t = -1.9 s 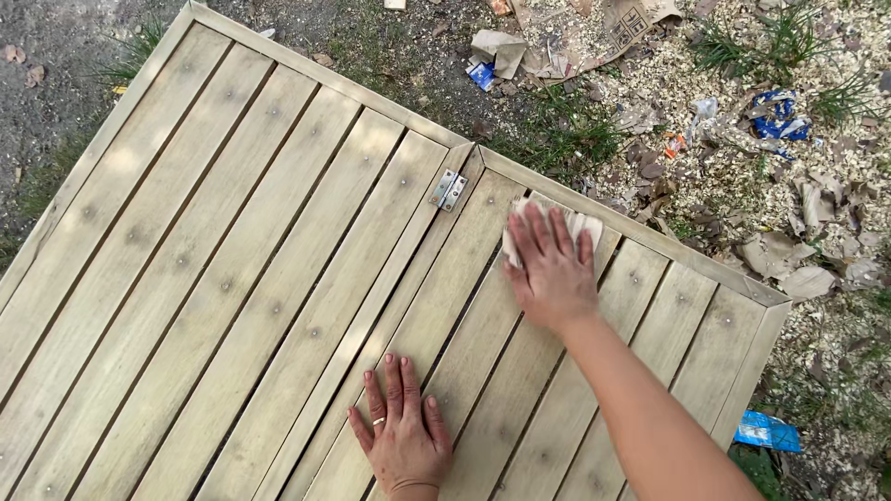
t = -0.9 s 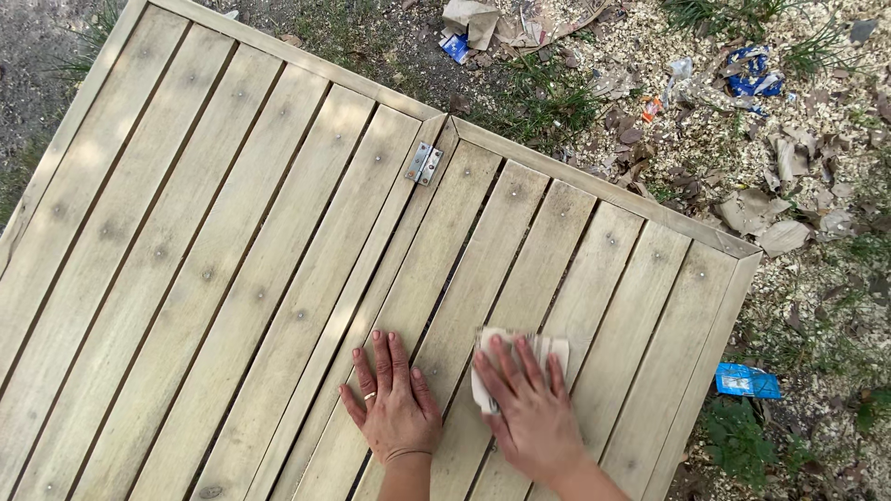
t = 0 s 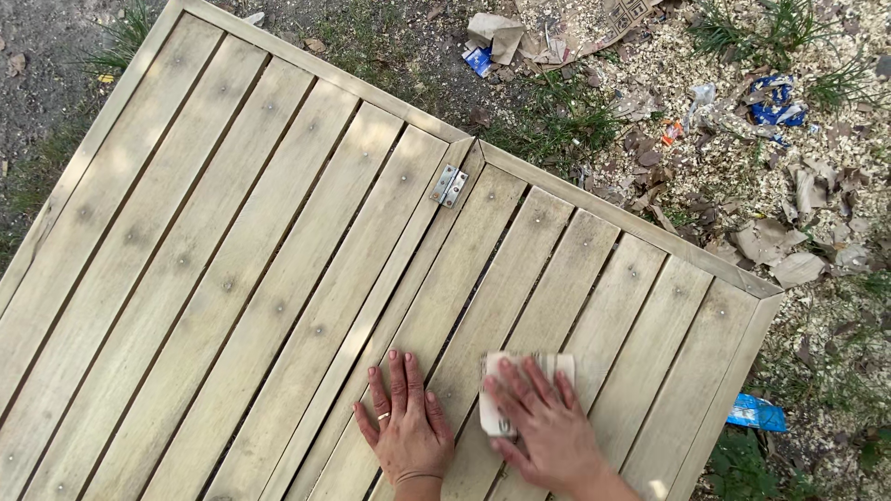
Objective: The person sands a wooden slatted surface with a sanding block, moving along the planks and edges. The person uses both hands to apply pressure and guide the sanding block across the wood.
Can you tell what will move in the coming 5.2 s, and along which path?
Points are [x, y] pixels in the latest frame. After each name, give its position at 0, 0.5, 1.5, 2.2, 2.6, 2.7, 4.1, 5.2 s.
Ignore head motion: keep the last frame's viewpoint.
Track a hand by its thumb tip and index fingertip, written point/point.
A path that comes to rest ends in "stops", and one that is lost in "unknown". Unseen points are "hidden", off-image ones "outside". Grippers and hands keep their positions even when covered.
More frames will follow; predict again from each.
beige printed sandpaper sheet: [526, 390] [587, 406] [645, 419] [665, 399] [639, 407] [617, 405] [590, 379] [647, 309]
left hand: [428, 393]/[409, 353] [420, 393]/[400, 353] [413, 391]/[393, 355] [427, 400]/[404, 362] [648, 495]/[645, 427] [630, 450]/[658, 399] [592, 412]/[614, 365] [643, 344]/[671, 306]
right hand: [486, 435]/[486, 372] [530, 448]/[550, 382] [595, 448]/[616, 393] [626, 442]/[648, 393] [672, 398]/[665, 405] [667, 399]/[648, 396] [661, 387]/[634, 395] [659, 391]/[634, 399]

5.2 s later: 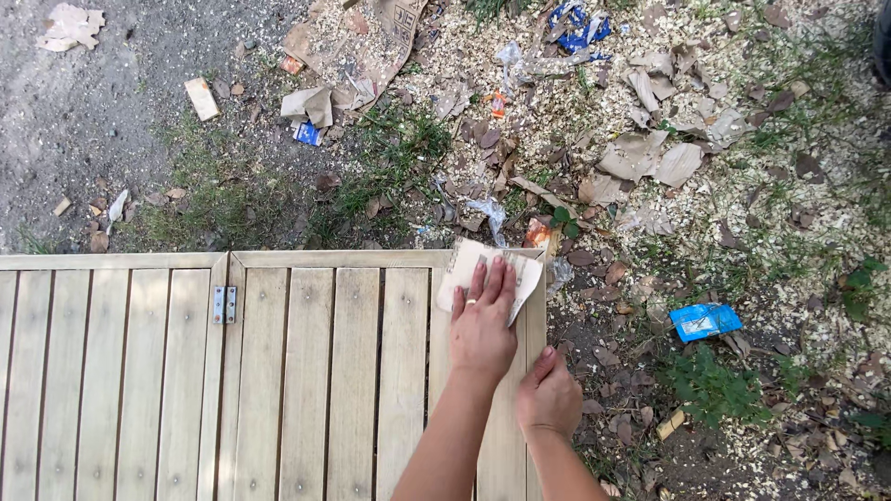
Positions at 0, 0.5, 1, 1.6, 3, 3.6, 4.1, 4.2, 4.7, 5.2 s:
beige printed sandpaper sheet: [489, 280] [510, 270] [421, 249] [384, 264] [504, 224] [427, 218] [423, 226] [416, 209] [441, 233] [336, 209]
left hand: [500, 315]/[509, 266] [534, 298]/[534, 254] [437, 283]/[429, 239] [399, 294]/[383, 246] [537, 240]/[540, 211] [383, 238]/[330, 233] [313, 261]/[262, 267] [312, 262]/[262, 268] [319, 264]/[270, 270] [322, 261]/[271, 268]
right hand: [547, 348]/[541, 363] [549, 344]/[541, 358] [548, 338]/[543, 355] [547, 344]/[541, 359] [543, 294]/[558, 305] [377, 184]/[382, 181] [383, 211]/[379, 186] [365, 203]/[362, 188] [418, 240]/[409, 217] [307, 228]/[313, 212]

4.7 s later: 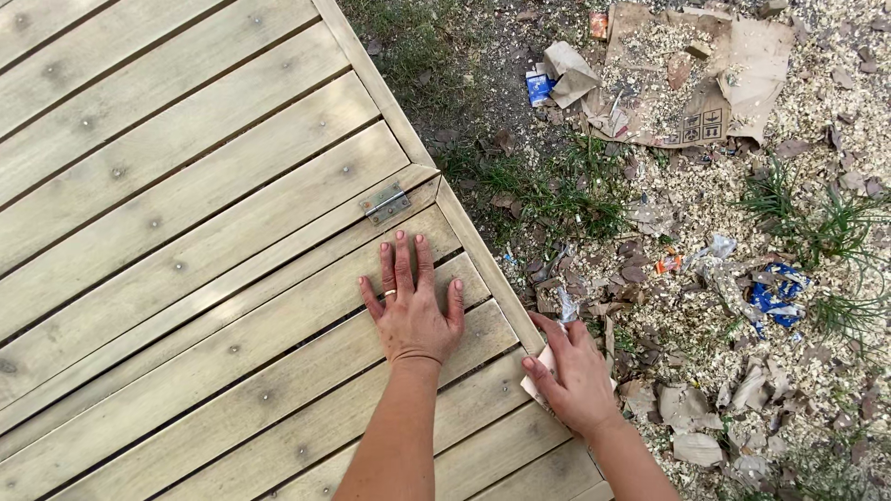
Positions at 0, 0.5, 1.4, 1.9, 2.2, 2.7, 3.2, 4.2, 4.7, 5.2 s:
beige printed sandpaper sheet: [551, 376] [518, 269] [513, 272] [516, 309] [499, 279] [470, 248] [468, 245] [614, 496] [586, 437] [348, 322]
left hand: [455, 282]/[419, 236] [460, 284]/[421, 237] [448, 284]/[422, 239] [448, 287]/[424, 240] [443, 287]/[419, 242] [447, 288]/[422, 244] [445, 289]/[419, 243] [441, 280]/[417, 234] [427, 289]/[407, 241] [178, 374]/[120, 353]
right hand: [533, 359]/[541, 324] [484, 253]/[496, 238] [481, 244]/[485, 216] [494, 268]/[498, 228] [475, 241]/[478, 199] [454, 200]/[458, 156] [453, 197]/[456, 153] [591, 419]/[605, 377] [600, 364]/[624, 330] [272, 289]/[298, 205]

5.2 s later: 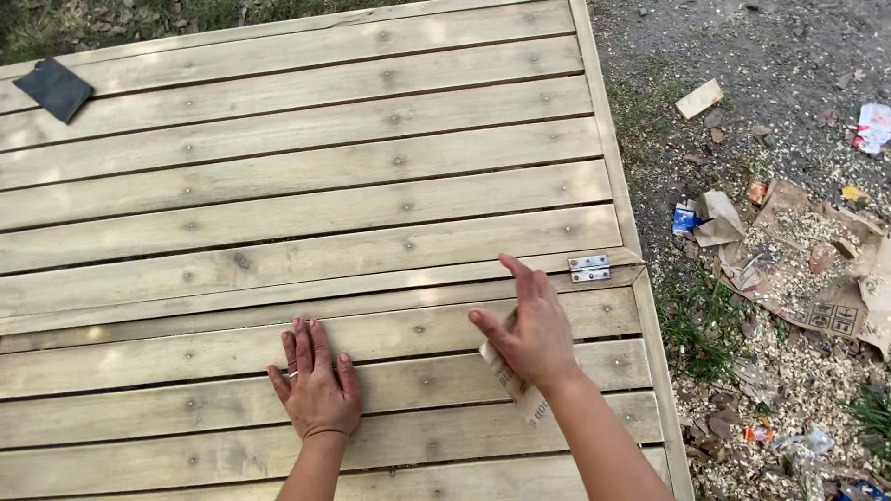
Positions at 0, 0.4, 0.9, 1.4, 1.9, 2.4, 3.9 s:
beige printed sandpaper sheet: [515, 373] [470, 308] [506, 301] [491, 311] [435, 334] [475, 441] outside
left hand: [342, 347]/[310, 309] [359, 350]/[326, 314] [369, 356]/[336, 319] [368, 350]/[334, 315] [364, 331]/[329, 292] [201, 458]/[217, 412] outside
right hand: [470, 317]/[507, 258] [415, 357]/[474, 281] [506, 337]/[491, 280] [485, 326]/[451, 297] [421, 358]/[396, 312] [453, 444]/[480, 398] outside

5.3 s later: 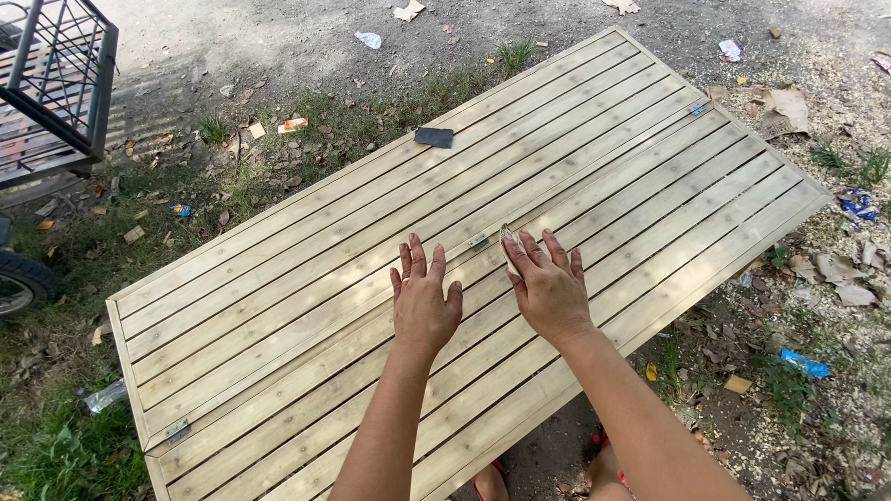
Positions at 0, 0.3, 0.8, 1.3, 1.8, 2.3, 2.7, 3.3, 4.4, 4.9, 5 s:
beige printed sandpaper sheet: [508, 245] [512, 252] [542, 266] [591, 225] [582, 212] [538, 205] [520, 198] [516, 197] [489, 229] [505, 235] [511, 235]
left hand: [458, 285]/[439, 242] [448, 285]/[427, 244] [469, 274]/[454, 234] [509, 251]/[497, 211] [518, 244]/[504, 210] [485, 242]/[471, 213] [471, 234]/[450, 208] [463, 211]/[433, 172] [430, 244]/[402, 205] [443, 249]/[418, 214] [447, 250]/[424, 216]
right hand: [504, 265]/[501, 229] [500, 261]/[505, 238] [536, 280]/[540, 244] [582, 239]/[590, 199] [575, 225]/[579, 196] [535, 216]/[533, 189] [512, 210]/[512, 175] [507, 210]/[507, 163] [476, 239]/[477, 192] [495, 248]/[495, 201] [501, 249]/[502, 203]

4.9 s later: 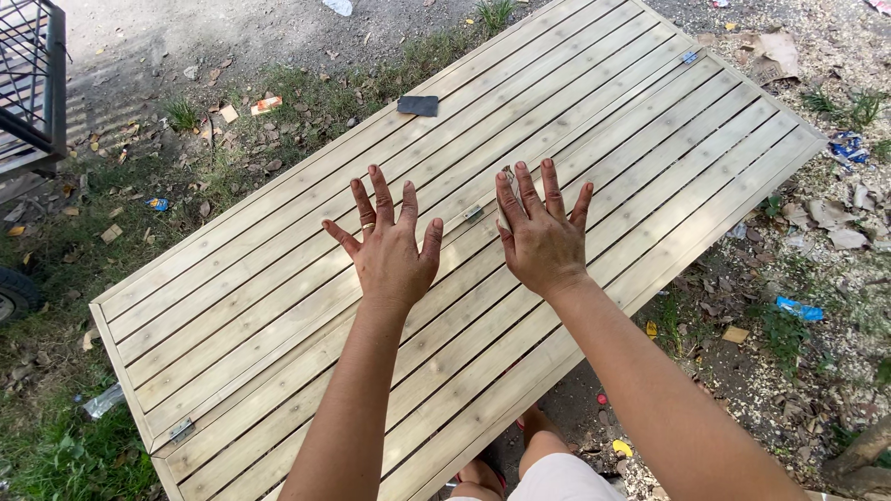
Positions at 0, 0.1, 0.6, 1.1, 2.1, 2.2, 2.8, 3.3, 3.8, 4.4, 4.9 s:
beige printed sandpaper sheet: [504, 199] [510, 199] [524, 199] [504, 199] [504, 192] [561, 182] [554, 211] [515, 243] [515, 234] [557, 215] [534, 236]
left hand: [438, 219]/[409, 184] [443, 220]/[415, 185] [457, 218]/[430, 188] [424, 241]/[395, 221] [412, 279]/[387, 266] [413, 283]/[388, 270] [411, 293]/[386, 281] [410, 293]/[386, 280] [413, 285]/[388, 271] [466, 251]/[453, 228] [465, 258]/[452, 236]
right hand: [493, 213]/[491, 163] [500, 214]/[498, 165] [516, 216]/[515, 171] [498, 220]/[491, 186] [502, 204]/[487, 187] [541, 193]/[539, 171] [526, 214]/[534, 198] [505, 239]/[506, 222] [505, 248]/[491, 233] [536, 229]/[526, 206] [519, 252]/[512, 233]

